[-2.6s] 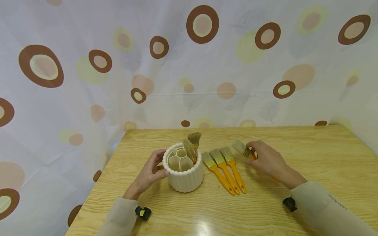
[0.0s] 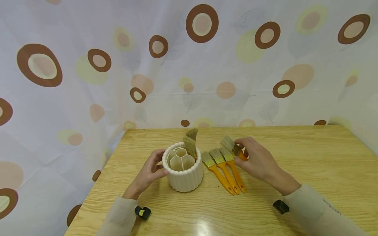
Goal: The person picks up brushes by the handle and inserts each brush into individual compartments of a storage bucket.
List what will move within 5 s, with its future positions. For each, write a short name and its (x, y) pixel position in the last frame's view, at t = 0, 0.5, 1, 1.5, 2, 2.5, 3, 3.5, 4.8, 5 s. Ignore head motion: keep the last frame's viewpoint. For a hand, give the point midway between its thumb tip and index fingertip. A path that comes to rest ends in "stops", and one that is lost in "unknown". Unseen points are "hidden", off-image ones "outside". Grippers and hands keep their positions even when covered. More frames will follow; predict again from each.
orange-handled paintbrush: (243, 156) (239, 155) (236, 153) (232, 152) (227, 150) (223, 149) (216, 146) (209, 145) (197, 143) (196, 143)
right hand: (237, 149) (234, 149) (231, 147) (228, 146) (223, 145) (219, 143) (213, 140) (205, 139) (195, 137) (194, 137)

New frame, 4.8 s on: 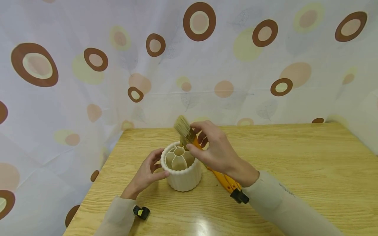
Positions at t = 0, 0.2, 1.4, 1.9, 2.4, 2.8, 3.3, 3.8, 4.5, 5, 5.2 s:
orange-handled paintbrush: (196, 142) (194, 142) (189, 140) (188, 142) (187, 144) (187, 146) (187, 148) (187, 151) (188, 154) stops
right hand: (193, 136) (192, 136) (188, 133) (188, 135) (186, 137) (186, 140) (188, 142) (188, 144) (189, 148) (190, 151) (190, 151)

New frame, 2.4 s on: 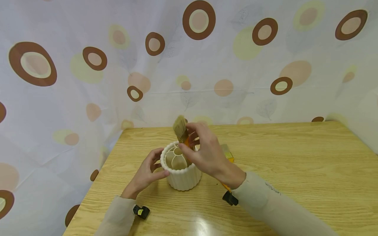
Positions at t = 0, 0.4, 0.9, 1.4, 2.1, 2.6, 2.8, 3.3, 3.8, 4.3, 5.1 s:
orange-handled paintbrush: (187, 143) (187, 145) (187, 148) (187, 151) (188, 153) (188, 154) (188, 155) (189, 156) (189, 157) stops
right hand: (186, 136) (186, 139) (187, 141) (187, 143) (189, 148) (190, 150) (190, 151) (192, 152) (192, 152) (193, 153) (198, 158)

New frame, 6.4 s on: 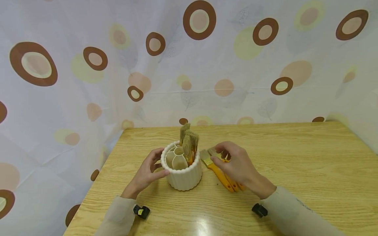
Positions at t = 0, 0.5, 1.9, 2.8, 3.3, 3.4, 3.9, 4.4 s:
orange-handled paintbrush: (240, 185) (240, 185) (240, 185) (240, 185) (240, 185) (240, 185) (240, 185) (232, 165)
right hand: (217, 153) (222, 151) (230, 147) (230, 150) (229, 153) (230, 154) (230, 157) (231, 159)

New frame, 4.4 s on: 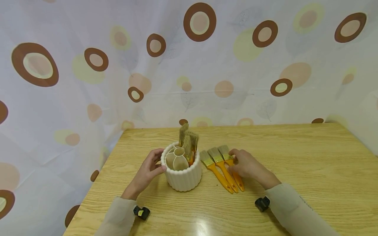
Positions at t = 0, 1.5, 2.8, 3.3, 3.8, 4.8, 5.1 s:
orange-handled paintbrush: (232, 165) (238, 165) stops
right hand: (231, 160) (240, 161) (243, 161) (240, 160) stops

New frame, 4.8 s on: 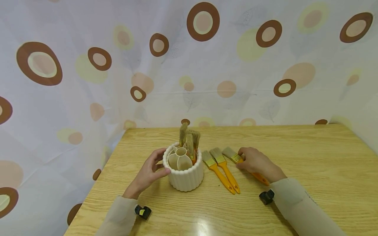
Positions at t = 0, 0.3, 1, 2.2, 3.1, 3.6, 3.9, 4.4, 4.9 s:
right hand: (239, 159) (241, 159) (238, 158) (239, 157) (240, 155) (238, 151) (238, 151) (237, 149) (236, 148)

